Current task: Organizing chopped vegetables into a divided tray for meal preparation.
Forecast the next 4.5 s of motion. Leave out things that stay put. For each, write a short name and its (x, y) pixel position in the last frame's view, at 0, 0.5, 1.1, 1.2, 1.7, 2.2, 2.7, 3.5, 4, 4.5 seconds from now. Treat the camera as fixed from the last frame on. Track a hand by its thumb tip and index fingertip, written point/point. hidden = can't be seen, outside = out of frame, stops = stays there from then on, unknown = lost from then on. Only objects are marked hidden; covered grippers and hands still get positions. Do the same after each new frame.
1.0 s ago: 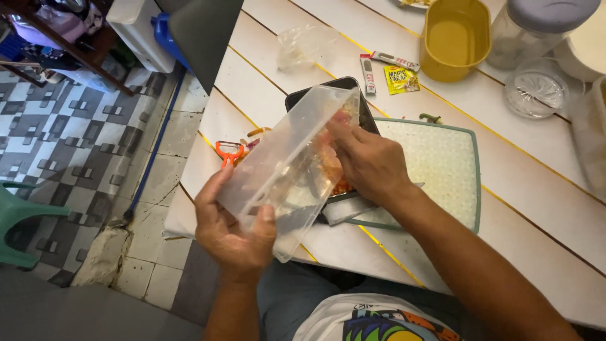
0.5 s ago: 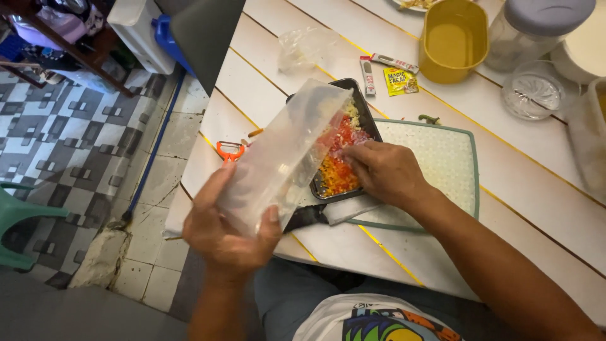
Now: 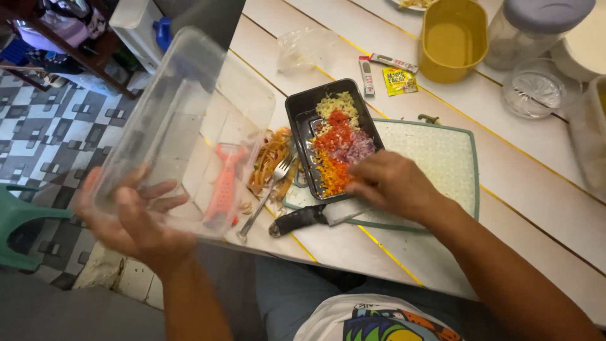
clear plastic container: (185, 134) (196, 137) (239, 128) (240, 122) (243, 123) (253, 113) (259, 113) stops
black tray of chopped vegetables: (334, 139) (337, 135) (390, 151) (402, 156) (365, 145) (348, 135) (350, 137) (413, 117) (519, 152) (470, 143)
black-handled kitchen knife: (333, 213) (333, 213) (333, 213) (333, 213) (333, 213) (333, 213) (333, 213) (328, 212) (309, 188) (298, 197)
left hand: (126, 190)/(109, 172) (136, 177)/(151, 174) (182, 139)/(182, 146) (183, 130)/(187, 139) (202, 121)/(188, 139) (239, 125)/(215, 131) (294, 218)/(277, 189) (284, 239)/(283, 217) (268, 246)/(275, 234) (272, 256)/(278, 248)
right hand: (350, 187)/(352, 176) (355, 182)/(362, 189) (419, 203)/(408, 211) (432, 209)/(420, 216) (389, 192)/(384, 199) (358, 182)/(357, 184) (389, 191)/(391, 173) (461, 179)/(471, 175) (558, 223)/(575, 224) (518, 202)/(523, 192)

